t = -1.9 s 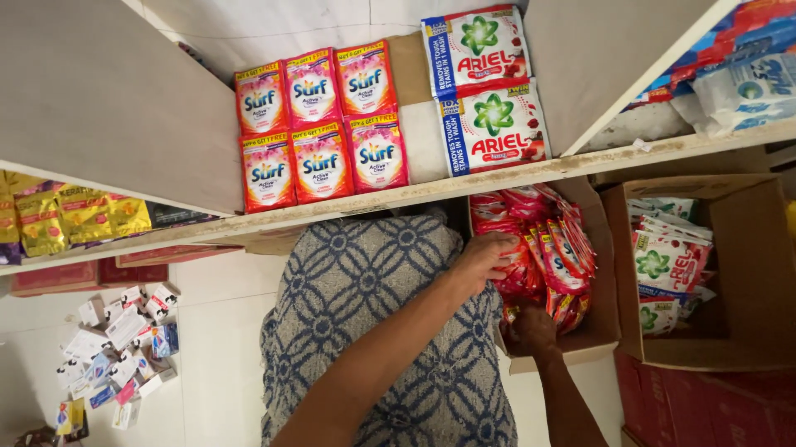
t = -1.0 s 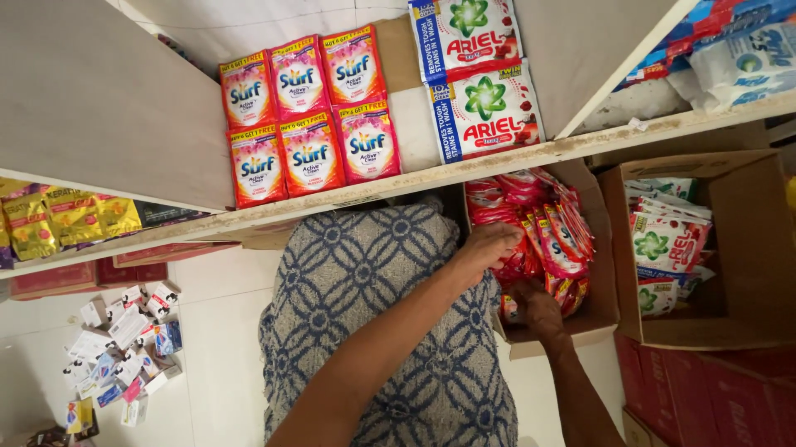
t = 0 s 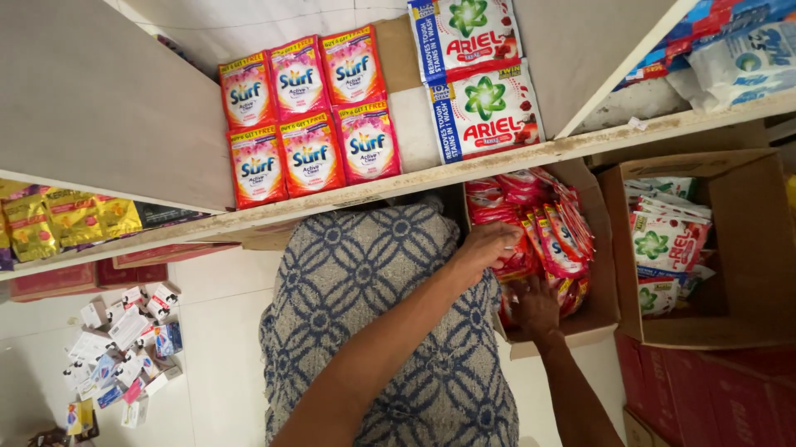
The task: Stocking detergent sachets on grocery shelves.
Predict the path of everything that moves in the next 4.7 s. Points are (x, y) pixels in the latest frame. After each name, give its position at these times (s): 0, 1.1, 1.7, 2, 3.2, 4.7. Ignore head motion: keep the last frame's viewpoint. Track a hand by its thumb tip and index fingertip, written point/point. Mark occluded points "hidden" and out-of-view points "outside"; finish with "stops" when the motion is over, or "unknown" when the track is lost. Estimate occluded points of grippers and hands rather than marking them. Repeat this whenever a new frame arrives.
orange Surf detergent sachet: hidden (508, 261) (514, 250) (522, 265) (521, 231) (504, 185)
pink Surf detergent sachet: hidden hidden hidden hidden (576, 300) (520, 232)
left hand: (516, 236)/(520, 233) (530, 251)/(523, 236) (521, 239)/(519, 241) (529, 261)/(528, 253) (512, 212)/(529, 220) (506, 207)/(525, 206)
right hand: (513, 301)/(513, 279) (537, 282)/(541, 270) (540, 275)/(540, 258) (533, 293)/(533, 276) (600, 300)/(608, 291) (545, 258)/(559, 246)

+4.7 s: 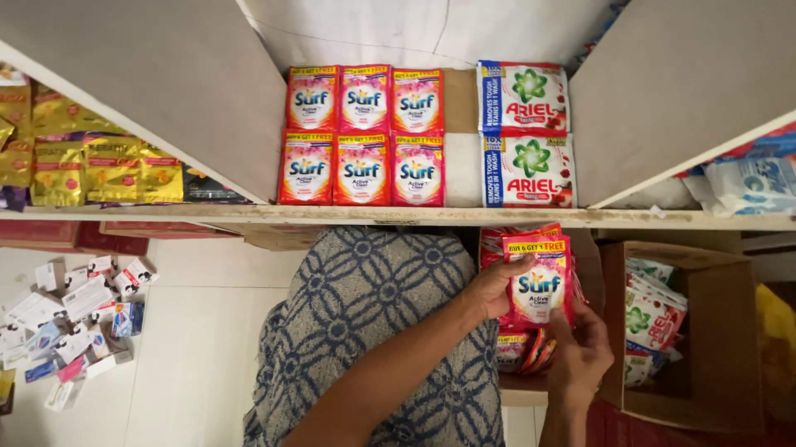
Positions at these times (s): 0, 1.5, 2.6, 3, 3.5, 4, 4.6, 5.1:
orange Surf detergent sachet: (532, 236) (432, 232) (361, 246) (352, 236) (375, 189) (407, 146) (440, 110) (438, 114)
pink Surf detergent sachet: (539, 282) (480, 275) (446, 271) (445, 255) (458, 233) (454, 231) (436, 237) (435, 235)
left hand: (532, 256)/(545, 260) (436, 230)/(470, 228) (364, 238)/(379, 223) (366, 230)/(370, 220) (384, 186)/(373, 165) (407, 141)/(399, 119) (431, 109)/(425, 74) (438, 128)/(429, 73)
right hand: (558, 310)/(572, 303) (494, 288)/(497, 276) (476, 284)/(461, 256) (457, 270)/(458, 247) (469, 245)/(471, 224) (468, 245)/(466, 226) (450, 250)/(450, 229) (449, 246)/(445, 228)

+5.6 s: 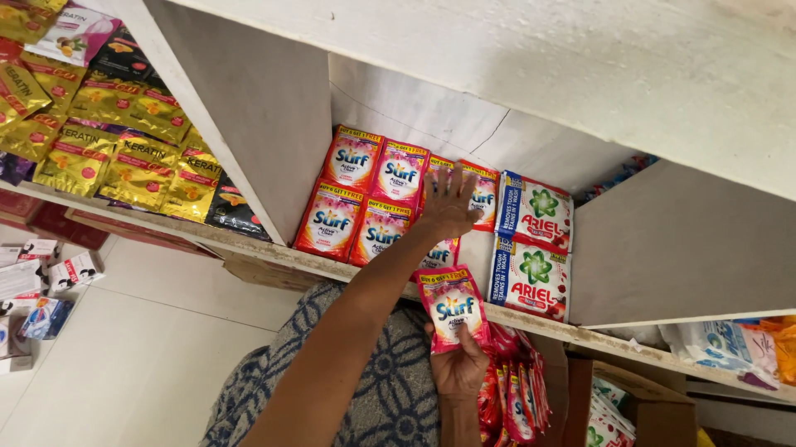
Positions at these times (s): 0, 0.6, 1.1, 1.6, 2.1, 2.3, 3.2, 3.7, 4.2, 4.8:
pink Surf detergent sachet: (454, 309) (454, 305) (457, 305) (468, 307) (436, 299) (435, 287) (462, 248) (472, 253) stops
left hand: (483, 212)/(474, 173) (481, 220)/(477, 187) (471, 234)/(472, 200) (461, 225)/(451, 197) (418, 278)/(424, 273) (420, 261)/(424, 252) (452, 224)/(456, 220) (466, 229)/(464, 220) (461, 238)/(471, 214) (457, 240)/(462, 214)
right hand: (466, 325)/(465, 304) (469, 322)/(467, 301) (474, 321)/(472, 302) (491, 325)/(481, 302) (465, 318)/(457, 299) (460, 318)/(473, 297) (478, 289)/(481, 275) (491, 284)/(488, 280) (484, 283)/(483, 280) (480, 279)/(480, 267)

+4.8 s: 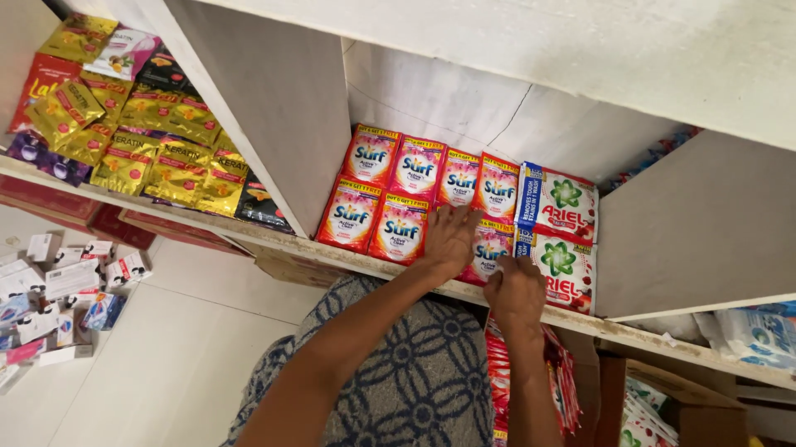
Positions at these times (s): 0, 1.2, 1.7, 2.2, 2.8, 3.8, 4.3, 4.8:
left hand: (476, 238)/(480, 212) (454, 217)/(455, 188) (451, 218)/(451, 189) (446, 217)/(444, 184) (421, 223)/(408, 189) (537, 349)/(547, 313) (535, 344)/(533, 333) (530, 349)/(527, 342)
right hand: (500, 275)/(500, 264) (463, 238)/(483, 211) (462, 233)/(476, 209) (453, 273)/(468, 242) (440, 294)/(454, 262) (506, 363)/(518, 341) (489, 378)/(486, 372) (500, 403)/(495, 401)

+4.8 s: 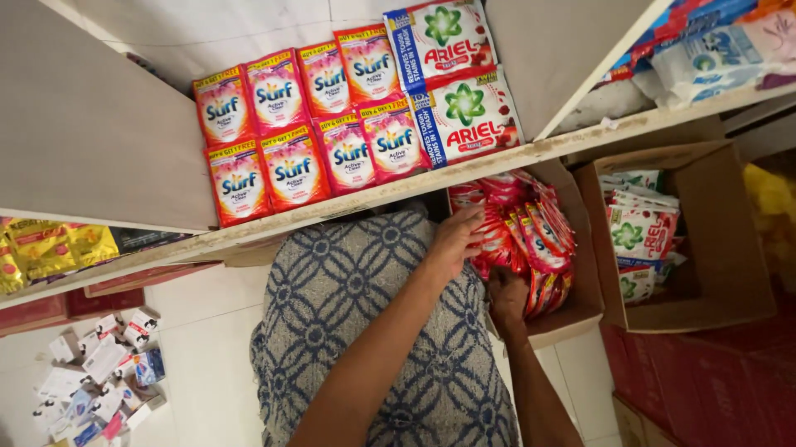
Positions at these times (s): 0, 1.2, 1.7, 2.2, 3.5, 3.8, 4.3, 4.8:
left hand: (482, 215)/(483, 208) (513, 235)/(508, 236) (503, 233)/(503, 235) (521, 234)/(512, 239) (502, 230)/(502, 228) (503, 229)/(501, 229) (505, 226)/(503, 226) (508, 225)/(510, 232)
right hand: (492, 273)/(490, 273) (520, 244)/(524, 244) (527, 251)/(531, 247) (525, 254)/(525, 247) (500, 309)/(507, 299) (500, 309)/(506, 290) (497, 310)/(502, 299) (551, 299)/(543, 282)

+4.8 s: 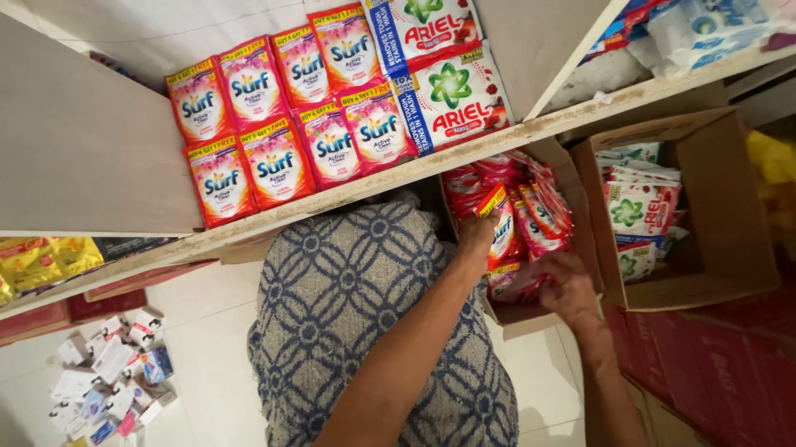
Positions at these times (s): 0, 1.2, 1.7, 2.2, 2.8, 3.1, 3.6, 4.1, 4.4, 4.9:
orange Surf detergent sachet: (499, 227) (509, 214) (500, 195) (414, 207) (340, 221) (308, 203) (292, 103) (309, 66) stops
pink Surf detergent sachet: (527, 281) (548, 231) (534, 238) (485, 226) (416, 213) (382, 188) (370, 190) stops
left hand: (498, 209)/(501, 216) (509, 198)/(536, 197) (516, 206)/(523, 195) (408, 196)/(418, 181) (318, 206)/(339, 195) (297, 196)/(300, 181) (272, 96)/(263, 86) (289, 57)/(283, 40) (283, 63)/(255, 33) (287, 64)/(267, 30)
right hand: (544, 284)/(535, 267) (570, 236)/(585, 233) (535, 248)/(543, 226) (494, 230)/(495, 204) (429, 190)/(412, 193) (386, 177)/(383, 149) (374, 181)/(374, 155) (376, 189)/(373, 165) stops

